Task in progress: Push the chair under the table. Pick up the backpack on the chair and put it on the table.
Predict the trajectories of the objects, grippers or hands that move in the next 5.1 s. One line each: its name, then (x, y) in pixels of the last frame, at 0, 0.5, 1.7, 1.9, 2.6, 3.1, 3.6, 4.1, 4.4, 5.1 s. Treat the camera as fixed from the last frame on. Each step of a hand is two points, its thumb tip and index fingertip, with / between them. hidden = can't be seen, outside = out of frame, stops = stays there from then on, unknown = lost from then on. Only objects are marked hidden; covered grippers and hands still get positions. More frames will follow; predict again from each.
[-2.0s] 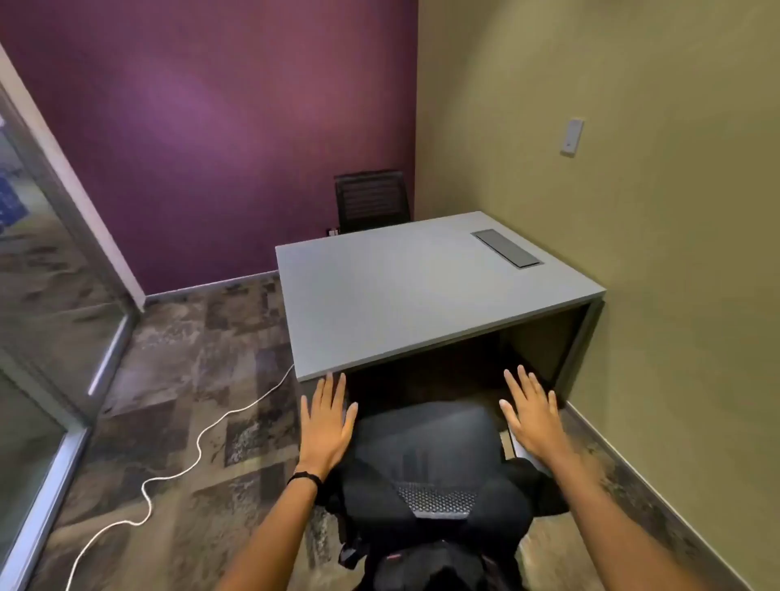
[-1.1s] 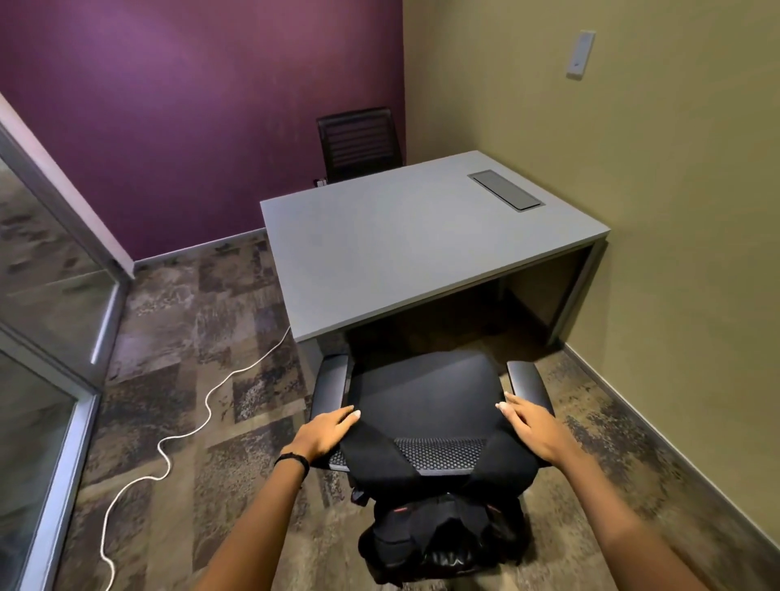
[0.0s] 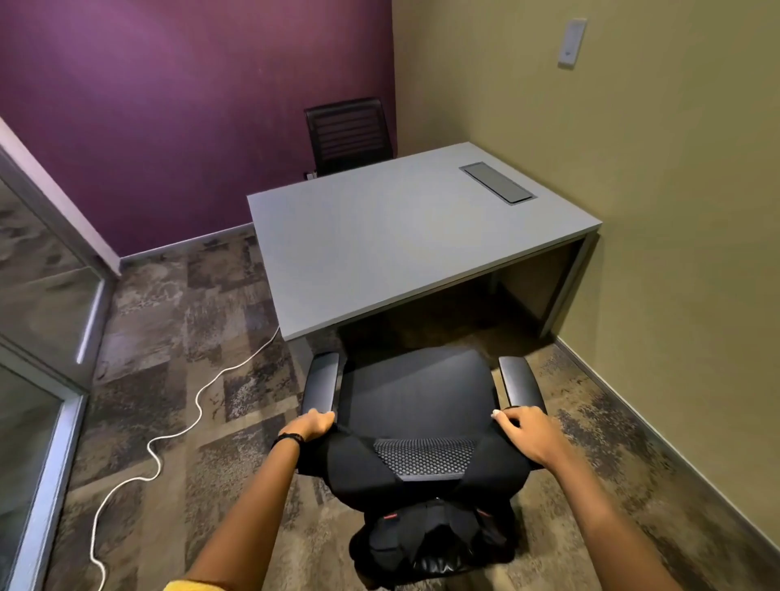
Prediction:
black backpack: (434, 534) (444, 549) (441, 572) (453, 587) outside (493, 584) outside outside outside outside
left hand: (329, 414)/(315, 415) (307, 419)/(311, 435) (290, 469)/(301, 475) (306, 484)/(315, 487) (456, 540)/(427, 502) (427, 538)/(427, 496) (467, 520)/(472, 509) (533, 526)/(536, 518) (571, 535)/(575, 530) (704, 415)/(711, 412)
right hand: (495, 411)/(494, 430) (498, 411)/(491, 421) (486, 430)/(488, 443) (490, 429)/(487, 443) (494, 430)/(488, 436) (490, 437)/(486, 436) (533, 423)/(524, 420) (584, 539)/(576, 491) (615, 587)/(607, 521) (754, 463)/(743, 419)

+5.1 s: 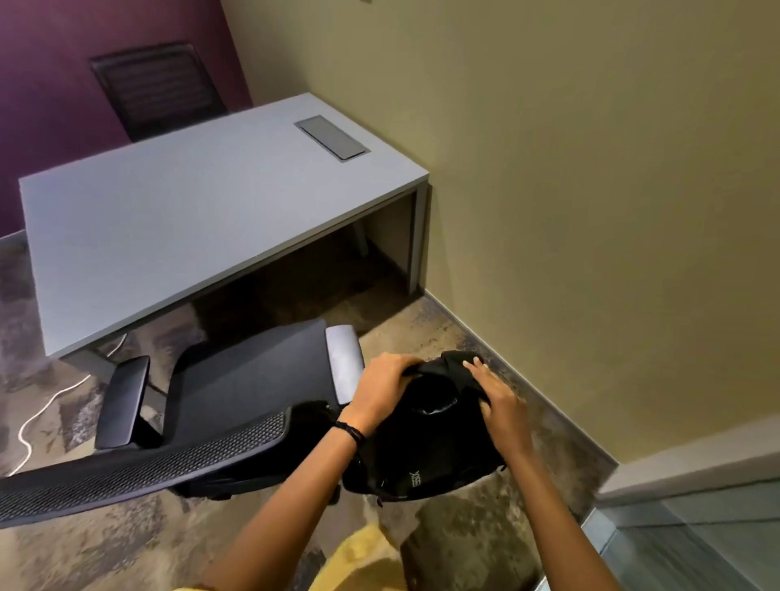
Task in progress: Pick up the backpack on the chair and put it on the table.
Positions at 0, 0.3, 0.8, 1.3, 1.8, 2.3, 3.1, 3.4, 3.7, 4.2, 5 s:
black backpack: (427, 433) (450, 358) (433, 228) (406, 122) (398, 62) (389, 85) (375, 87) (371, 73) (371, 67) (367, 76) (375, 92)
left hand: (417, 367)/(428, 362) (433, 291)/(442, 285) (419, 168)/(426, 166) (379, 44)/(383, 43) outside (354, 27)/(351, 21) (316, 59)/(324, 62) (323, 32)/(331, 37) (346, 13)/(350, 21) (340, 32)/(347, 37) (354, 58)/(346, 53)
right hand: (479, 397)/(469, 358) (489, 317)/(485, 293) (469, 205)/(463, 183) (427, 63)/(423, 66) outside/(403, 3) (388, 33)/(388, 34) (376, 23)/(370, 20) (385, 16)/(381, 10) (399, 20)/(400, 8) (384, 29)/(387, 13) (392, 38)/(396, 24)

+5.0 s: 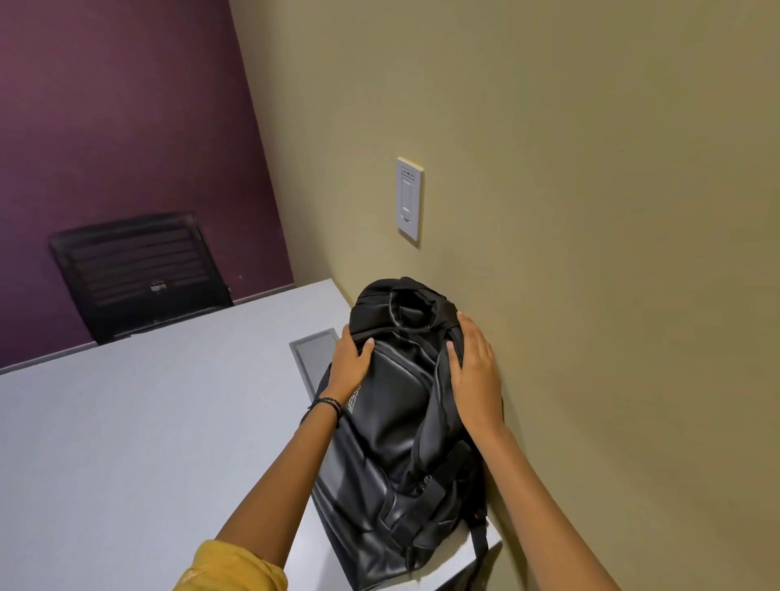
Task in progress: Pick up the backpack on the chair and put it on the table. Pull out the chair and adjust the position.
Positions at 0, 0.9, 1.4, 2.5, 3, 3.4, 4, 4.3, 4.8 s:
black backpack: (400, 433) (394, 429) (412, 418) hidden hidden hidden hidden hidden (361, 462)
left hand: (372, 338)/(360, 320) (410, 421)/(406, 392) (431, 529)/(431, 500) unknown
right hand: (447, 345)/(460, 315) (417, 387)/(450, 339) (431, 440)/(450, 392) unknown

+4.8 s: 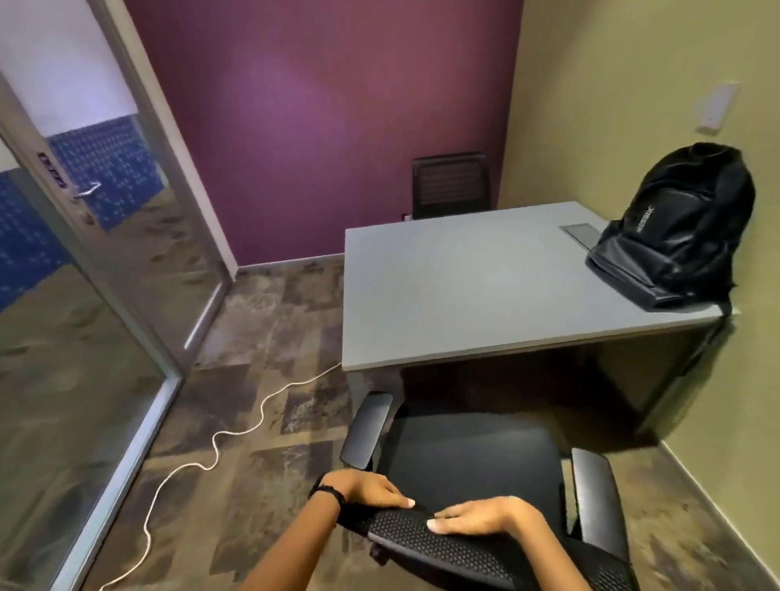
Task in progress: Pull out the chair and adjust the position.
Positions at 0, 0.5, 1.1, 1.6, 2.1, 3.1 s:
black mesh office chair: (475, 500) (471, 491) (473, 489) (490, 464) (501, 443) (508, 406)
left hand: (416, 502)/(406, 508) (401, 509)/(402, 500) (414, 492)/(411, 485) (458, 440)/(451, 442) (504, 391)/(493, 400) (525, 324)/(514, 334)
right hand: (421, 520)/(433, 514) (451, 515)/(462, 536) (485, 505)/(493, 514) (524, 451)/(532, 471) (558, 386)/(575, 407) (567, 312)/(579, 330)

